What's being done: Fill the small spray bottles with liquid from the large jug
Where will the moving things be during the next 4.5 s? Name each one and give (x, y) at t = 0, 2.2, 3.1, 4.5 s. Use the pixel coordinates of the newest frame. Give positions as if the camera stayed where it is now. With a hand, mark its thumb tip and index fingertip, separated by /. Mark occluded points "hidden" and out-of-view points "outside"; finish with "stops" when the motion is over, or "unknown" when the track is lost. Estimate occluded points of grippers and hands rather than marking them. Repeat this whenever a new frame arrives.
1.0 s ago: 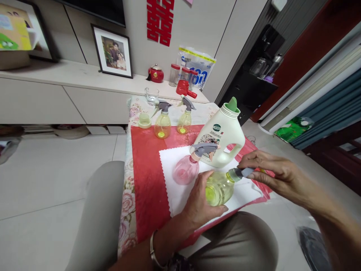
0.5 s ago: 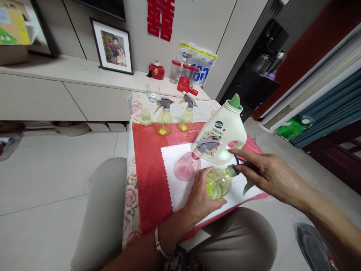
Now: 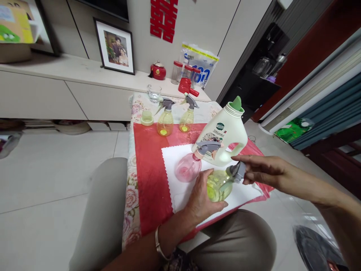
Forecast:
left hand: (225, 205)/(213, 171) (229, 212)/(220, 174) (229, 208)/(218, 173) (227, 206)/(216, 172)

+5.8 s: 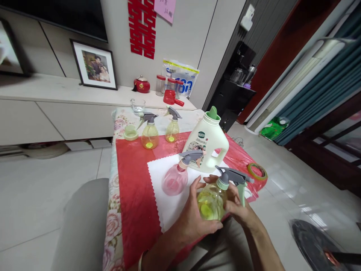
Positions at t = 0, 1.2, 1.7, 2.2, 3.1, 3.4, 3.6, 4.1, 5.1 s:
yellow spray bottle: (212, 202) (231, 142) (230, 141) stops
grey spray head with green trigger: (233, 178) (241, 131) (237, 131) (233, 131) stops
grey spray head with pink trigger: (191, 157) (191, 157) (191, 157) (191, 157) (190, 151) (155, 108) (112, 110) (141, 148) (145, 158)
right hand: (225, 204)/(214, 178) (235, 134)/(236, 134) unknown

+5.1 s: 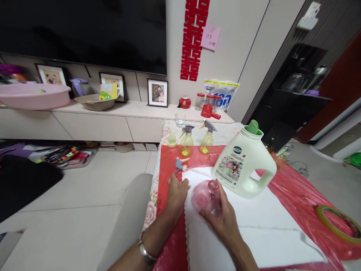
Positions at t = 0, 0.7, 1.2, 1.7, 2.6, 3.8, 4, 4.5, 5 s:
pink spray bottle: (205, 197) (211, 185) (211, 187) (212, 186) (207, 182) stops
large white jug with green spout: (245, 163) (245, 163) (244, 161) (249, 163) (291, 190) (280, 191) (279, 190) stops
left hand: (188, 178)/(179, 172) (214, 195)/(209, 171) (217, 201)/(206, 171) (218, 201)/(207, 172) (212, 193)/(202, 169) (214, 196)/(204, 169) stops
right hand: (203, 207)/(217, 181) (239, 200)/(244, 185) (257, 174)/(261, 169) (264, 170)/(269, 167) (323, 186)/(316, 175) (300, 185)/(289, 169) (297, 184)/(286, 168) (299, 184)/(284, 166) unknown

